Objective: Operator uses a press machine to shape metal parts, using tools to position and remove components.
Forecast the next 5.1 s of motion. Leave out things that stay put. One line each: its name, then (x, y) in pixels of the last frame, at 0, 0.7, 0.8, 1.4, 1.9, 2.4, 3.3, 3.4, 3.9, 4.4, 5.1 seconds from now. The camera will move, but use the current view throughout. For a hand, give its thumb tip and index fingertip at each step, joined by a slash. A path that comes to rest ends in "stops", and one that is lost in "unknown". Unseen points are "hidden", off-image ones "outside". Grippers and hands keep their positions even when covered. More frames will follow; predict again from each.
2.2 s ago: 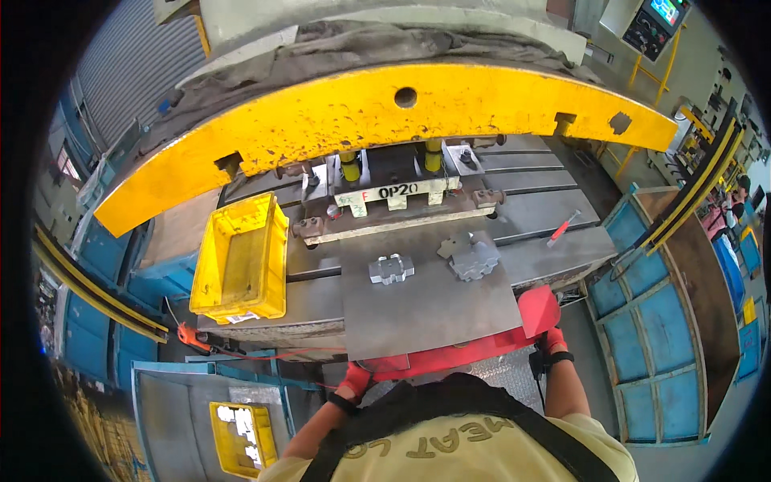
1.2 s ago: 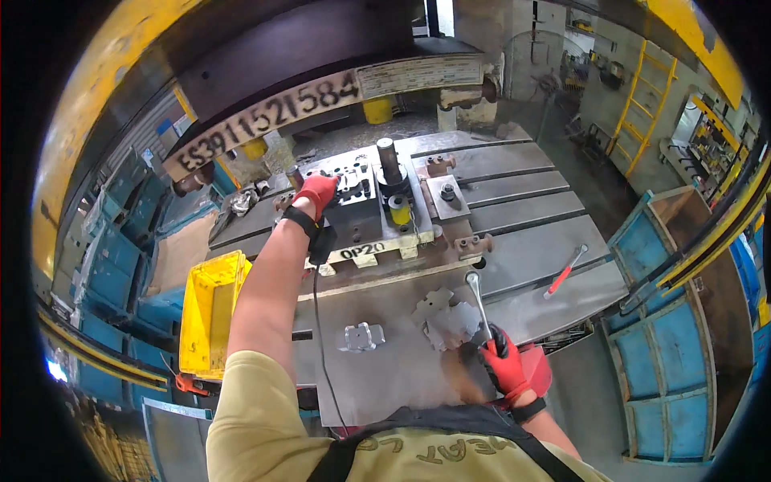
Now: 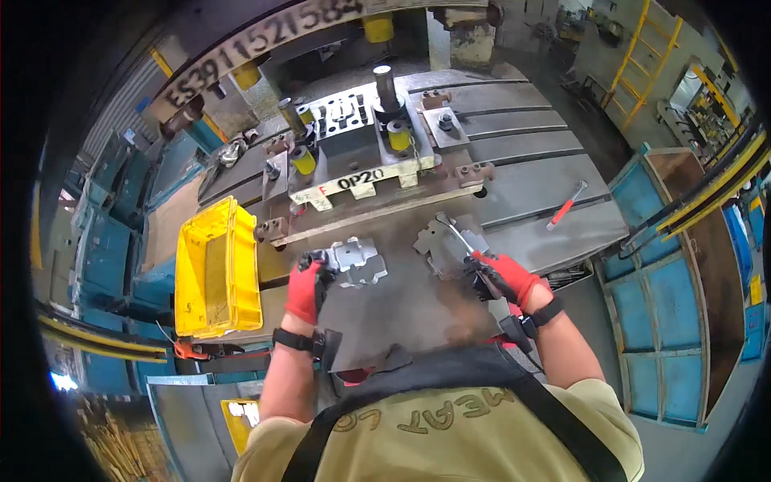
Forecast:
metal pickup tool with red handle: (464, 242) (446, 219) (421, 190) (360, 130) (362, 126) (360, 125) (608, 237) (613, 283) (565, 277) (565, 277) (579, 298)
notched sheet metal part: (346, 254) (368, 265) (367, 266) (374, 278) (380, 275) (361, 272) stops
notched sheet metal part: (443, 235) (408, 197) (382, 165) (344, 114) (349, 110) (342, 113) stops
left hand: (330, 259)/(333, 257) (363, 283)/(351, 262) (368, 282)/(353, 257) (384, 295)/(380, 255) (391, 294)/(392, 255) (340, 299)/(329, 277) (380, 362)/(383, 351) (382, 364)/(386, 352) (378, 360)/(380, 348) (376, 359)/(379, 349) (332, 357)/(333, 354)
right hand: (483, 258)/(482, 272) (471, 244)/(465, 260) (446, 216)/(443, 234) (375, 147)/(374, 169) (370, 140)/(376, 159) (369, 139)/(372, 159) (594, 259)/(594, 258) (600, 292)/(598, 295) (543, 309)/(545, 305) (536, 319)/(545, 305) (569, 305)/(566, 311)

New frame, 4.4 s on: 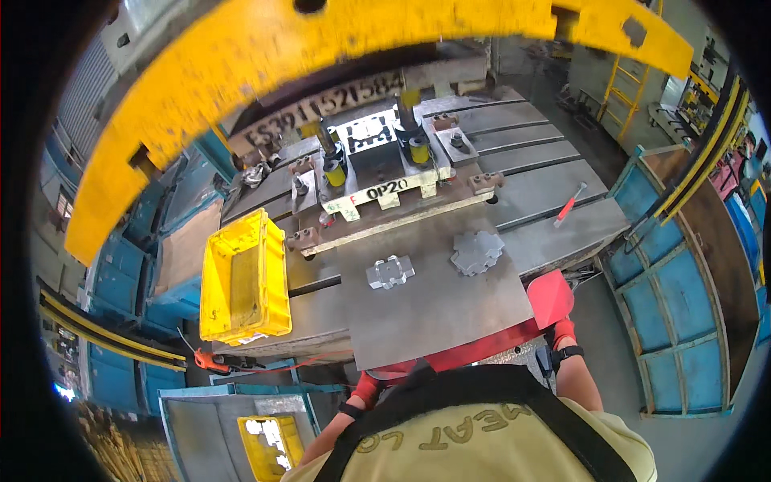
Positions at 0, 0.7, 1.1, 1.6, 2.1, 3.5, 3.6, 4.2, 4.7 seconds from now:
metal pickup tool with red handle: (578, 283) (593, 300) (530, 237) (493, 262) (485, 267) (475, 228) (470, 223) (393, 144) (394, 143)
notched sheet metal part: (366, 130) (366, 130) (366, 130) (370, 136) (356, 143) (395, 273) stops
notched sheet metal part: hidden hidden hidden hidden hidden (429, 208) (422, 201) (367, 136) (366, 136)
left hand: (398, 375)/(401, 365) (356, 370)/(356, 369) (335, 178)/(343, 175) (362, 141)/(348, 138) (345, 149)/(342, 149) (390, 294)/(378, 275) (392, 295)/(380, 276) (351, 319)/(341, 308) (348, 385)/(347, 381)
right hand: (554, 327)/(561, 313) (584, 308)/(582, 314) (537, 275)/(549, 267) (509, 302)/(513, 286) (503, 307)/(508, 292) (506, 258)/(501, 264) (502, 248)/(497, 256) (415, 157)/(412, 163) (413, 148)/(418, 168)

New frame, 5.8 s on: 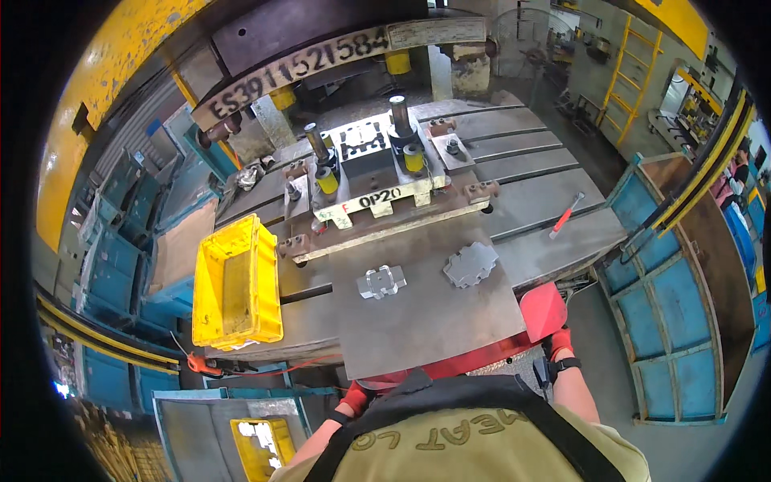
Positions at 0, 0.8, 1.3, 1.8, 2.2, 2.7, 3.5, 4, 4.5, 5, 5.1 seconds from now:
metal pickup tool with red handle: hidden hidden (591, 259) (493, 264) (498, 276) (506, 275) (404, 164) (371, 157) (379, 149) (384, 144) (388, 136)
notched sheet metal part: (360, 136) (360, 136) (360, 136) (349, 148) (349, 124) (360, 269) (381, 281) stops
notched sheet metal part: hidden hidden hidden hidden hidden (474, 256) (377, 150) (360, 142) (360, 139) stops
left hand: (392, 388)/(395, 385) (393, 382)/(396, 377) (291, 272)/(300, 265) (345, 148)/(335, 152) (327, 126)/(331, 131) (339, 283)/(339, 269) (368, 295)/(355, 276) (331, 382)/(334, 379) (353, 387)/(355, 388) (349, 376)/(347, 380) (353, 379)/(349, 381)
right hand: (559, 321)/(559, 322) (557, 315)/(564, 320) (585, 284)/(588, 284) (505, 303)/(509, 288) (514, 309)/(512, 317) (528, 306)/(513, 315) (427, 188)/(426, 202) (375, 176)/(388, 190) (389, 162)/(394, 187) (401, 162)/(403, 182) (417, 170)/(411, 182)

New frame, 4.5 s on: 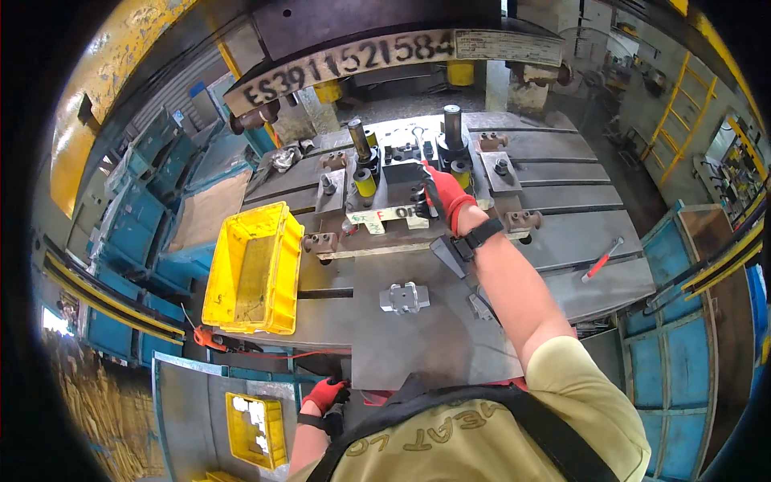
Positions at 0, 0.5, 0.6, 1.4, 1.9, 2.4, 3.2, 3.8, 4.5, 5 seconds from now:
metal pickup tool with red handle: (422, 153) (428, 149) (434, 143) hidden hidden hidden (526, 278) (506, 295) (519, 305) (519, 296)
notched sheet metal part: (404, 140) (405, 141) (404, 139) (404, 139) (404, 139) (404, 139) (404, 139) (398, 126) (395, 286) (408, 292)
left hand: (355, 384)/(356, 385) (353, 373)/(350, 375) (356, 376)/(352, 377) (385, 389)/(388, 385) (390, 384)/(393, 377) (389, 384)/(392, 377) (378, 149)/(375, 148) (373, 118)/(376, 118) (373, 288)/(376, 280) (405, 298)/(394, 267)
right hand: (431, 168)/(431, 194) (443, 171)/(442, 191) (459, 184)/(450, 195) (571, 360)/(565, 361) (574, 350)/(572, 354) (568, 348)/(569, 355) (530, 321)/(536, 306) (517, 335)/(518, 335) (534, 334)/(528, 346) (529, 334)/(525, 339)

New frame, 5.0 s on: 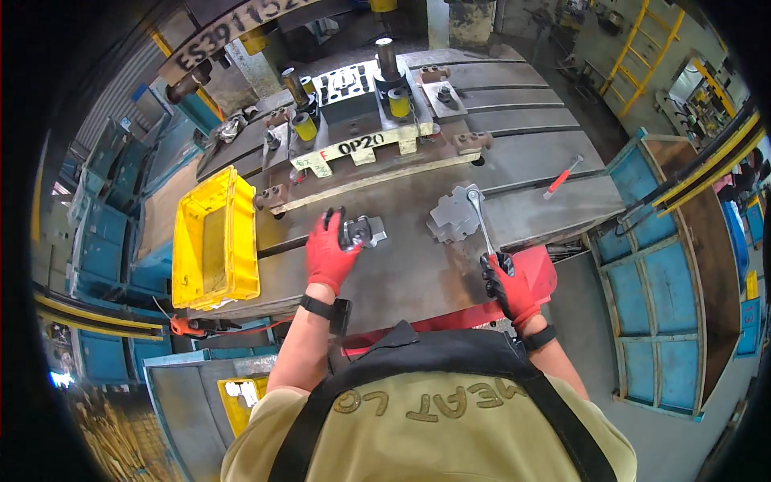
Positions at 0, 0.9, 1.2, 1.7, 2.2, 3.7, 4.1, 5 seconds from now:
metal pickup tool with red handle: (483, 225) (482, 226) (478, 223) (435, 180) (374, 98) hidden hidden (581, 232)
notched sheet metal part: (457, 208) (449, 200) (441, 196) (385, 148) (350, 86) (344, 83) stops
left hand: (367, 243)/(350, 213) (436, 228)/(444, 226) (426, 215)/(432, 214) (309, 235)/(312, 228) (311, 329)/(309, 329) (378, 345)/(376, 324) (376, 342)/(376, 325) (282, 237)/(293, 226)
right hand: (500, 263)/(497, 269) (500, 273)/(498, 266) (496, 274)/(493, 265) (475, 201)/(450, 216) (387, 108)/(386, 129) (549, 280)/(546, 284) (546, 278)/(546, 282) (573, 256)/(581, 260)

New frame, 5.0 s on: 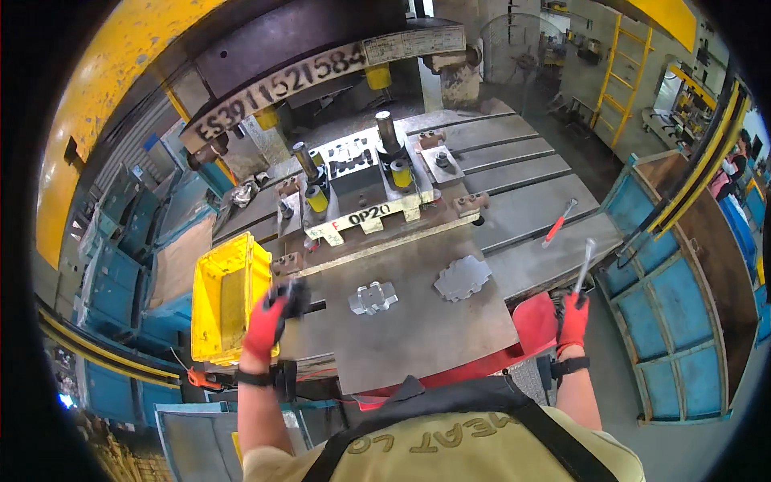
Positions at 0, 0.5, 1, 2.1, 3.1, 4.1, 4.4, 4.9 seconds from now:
metal pickup tool with red handle: (583, 272) (480, 283) (484, 281) (491, 285) (363, 172) (589, 311) hidden hidden
notched sheet metal part: (348, 153) (337, 162) (337, 161) (369, 297) stops
notched sheet metal part: hidden hidden hidden (456, 266) (349, 159) (346, 150) stops
left hand: (298, 300)/(307, 291) (330, 166)/(321, 169) (320, 155)/(319, 158) (355, 307)/(347, 298) (313, 383)/(310, 374) (374, 397)/(375, 391) (380, 403)/(380, 385) (381, 382)/(389, 379)
right hand: (578, 297)/(587, 299) (493, 319)/(499, 306) (498, 319)/(497, 309) (513, 310)/(501, 320) (363, 187)/(371, 197) (585, 315)/(580, 320) (554, 325)/(560, 324) (559, 319)/(560, 322)

